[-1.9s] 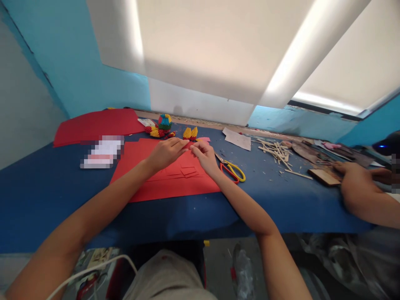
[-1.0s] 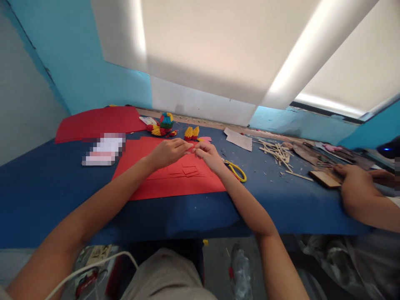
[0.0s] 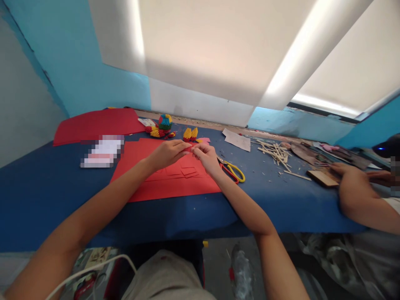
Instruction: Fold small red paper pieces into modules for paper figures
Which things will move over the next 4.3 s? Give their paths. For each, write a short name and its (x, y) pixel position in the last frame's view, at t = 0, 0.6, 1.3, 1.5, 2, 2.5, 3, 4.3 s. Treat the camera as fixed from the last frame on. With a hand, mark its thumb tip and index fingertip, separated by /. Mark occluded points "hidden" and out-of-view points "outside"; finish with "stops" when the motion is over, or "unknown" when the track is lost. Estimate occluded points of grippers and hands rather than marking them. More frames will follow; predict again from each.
stack of folded red paper modules: (188, 148) (189, 150) (176, 160) stops
small red paper piece: (188, 170) (188, 170) (189, 166) (188, 155) (184, 149) (186, 148) (187, 149) (189, 141)
left hand: (189, 152)/(191, 148) (190, 154)/(191, 152) (179, 149)/(178, 151) (183, 147)/(182, 147) (184, 147)/(183, 149) (186, 154)/(183, 155) (186, 154)/(185, 155) (190, 143)/(189, 147)
right hand: (193, 149)/(193, 153) (191, 154)/(194, 157) (191, 164)/(191, 160) (192, 154)/(193, 154) (190, 153)/(187, 154) (189, 151)/(189, 144) (188, 150)/(189, 150) (194, 146)/(191, 139)

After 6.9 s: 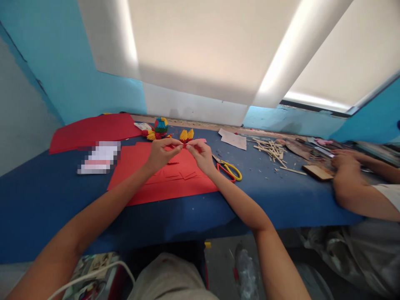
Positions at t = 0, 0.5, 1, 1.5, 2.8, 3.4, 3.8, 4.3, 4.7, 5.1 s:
small red paper piece: (184, 146) (184, 150) (183, 149) (183, 150) (182, 150) (184, 158) (181, 152) (184, 152) (183, 150) (183, 154)
left hand: (181, 145)/(183, 146) (183, 151)/(184, 152) (183, 149)/(180, 153) (180, 152)/(183, 154) (180, 149)/(180, 155) (184, 158)/(185, 164) (181, 148)/(181, 155) (184, 152)/(181, 159) (178, 151)/(179, 158) (184, 154)/(181, 161)
right hand: (188, 145)/(186, 147) (185, 153)/(183, 147) (184, 152)/(182, 147) (187, 151)/(184, 149) (185, 154)/(181, 151) (184, 151)/(189, 141) (185, 156)/(183, 153) (184, 149)/(186, 153) (185, 147)/(187, 145) (183, 152)/(183, 153)

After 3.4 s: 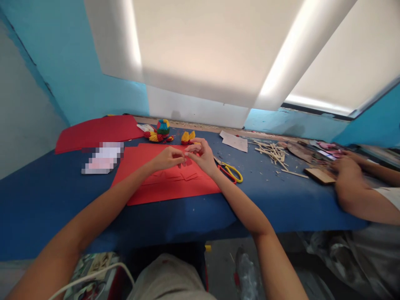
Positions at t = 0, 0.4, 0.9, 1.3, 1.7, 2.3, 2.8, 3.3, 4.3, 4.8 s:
small red paper piece: (186, 159) (182, 153) (185, 154) (185, 152) (185, 156) (186, 151) (185, 157) stops
left hand: (185, 159)/(186, 166) (182, 149)/(182, 157) (185, 153)/(182, 160) (180, 153)/(180, 159) (186, 156)/(183, 162) (182, 150)/(180, 155) (185, 154)/(184, 160) (184, 152)/(183, 156) (182, 154)/(183, 157) (183, 158)/(183, 161)
right hand: (185, 153)/(190, 143) (186, 157)/(184, 154) (186, 151)/(187, 154) (186, 149)/(188, 146) (184, 153)/(184, 154) (192, 149)/(190, 141) (185, 154)/(185, 155) (187, 152)/(186, 154) (188, 153)/(187, 155) (187, 156)/(187, 159)

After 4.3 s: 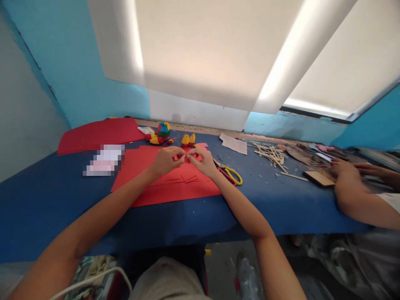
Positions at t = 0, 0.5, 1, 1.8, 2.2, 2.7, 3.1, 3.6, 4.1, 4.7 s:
small red paper piece: (186, 157) (186, 159) (185, 159) (179, 149) (184, 148) (186, 154) stops
left hand: (183, 156)/(183, 159) (184, 160)/(183, 163) (182, 161)/(182, 165) (179, 147)/(181, 149) (180, 148)/(182, 151) (183, 157)/(184, 162) (184, 158)/(184, 163) (182, 154)/(184, 158) (183, 154)/(185, 160) (181, 155)/(184, 156)
right hand: (189, 155)/(188, 158) (187, 159)/(188, 161) (185, 160)/(185, 161) (183, 158)/(179, 148) (187, 153)/(185, 146) (189, 153)/(186, 155) stops

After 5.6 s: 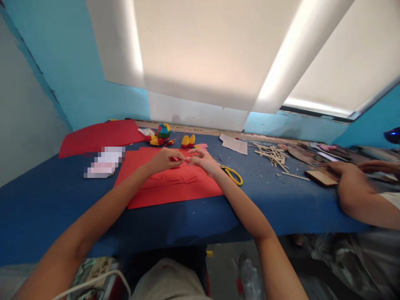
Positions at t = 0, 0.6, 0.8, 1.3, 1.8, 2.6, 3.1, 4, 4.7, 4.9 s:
small red paper piece: (186, 157) (186, 156) (186, 155) (186, 155) (184, 156) (186, 157) (186, 158) (183, 154) (182, 151) (179, 151)
left hand: (184, 162)/(186, 163) (185, 160)/(184, 162) (184, 159)/(184, 160) (185, 158)/(184, 159) (179, 154)/(180, 160) (185, 166)/(183, 165) (184, 158)/(184, 161) (182, 156)/(182, 159) (181, 152)/(182, 155) (179, 148)/(181, 153)
right hand: (189, 160)/(189, 154) (188, 157)/(190, 150) (187, 157)/(189, 152) (186, 158)/(189, 153) (185, 159)/(188, 153) (187, 155)/(186, 155) (185, 158)/(186, 159) (185, 156)/(184, 157) (186, 156)/(180, 153) (184, 158)/(178, 153)

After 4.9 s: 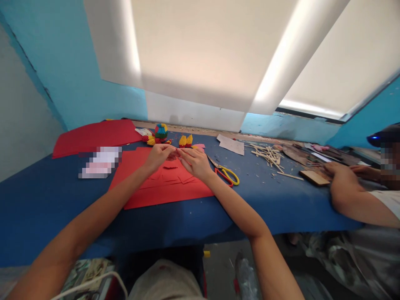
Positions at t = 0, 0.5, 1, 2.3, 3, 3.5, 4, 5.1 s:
stack of folded red paper modules: (170, 167) (170, 167) (170, 167) (170, 167) (171, 166) (172, 151) (176, 152) (177, 154)
small red paper piece: (176, 151) (180, 154) (182, 155) (183, 157) (185, 155) (186, 152) (185, 152) (182, 154)
left hand: (176, 149)/(178, 153) (178, 154)/(179, 159) (182, 155)/(180, 161) (180, 159)/(183, 159) (175, 167)/(174, 167) (177, 152)/(178, 154) (179, 151)/(181, 155) (182, 154)/(178, 161)
right hand: (181, 159)/(175, 153) (184, 158)/(180, 156) (185, 158)/(181, 156) (184, 158)/(182, 159) (186, 156)/(185, 157) (188, 151)/(188, 151) (187, 153)/(187, 153) (187, 158)/(180, 154)

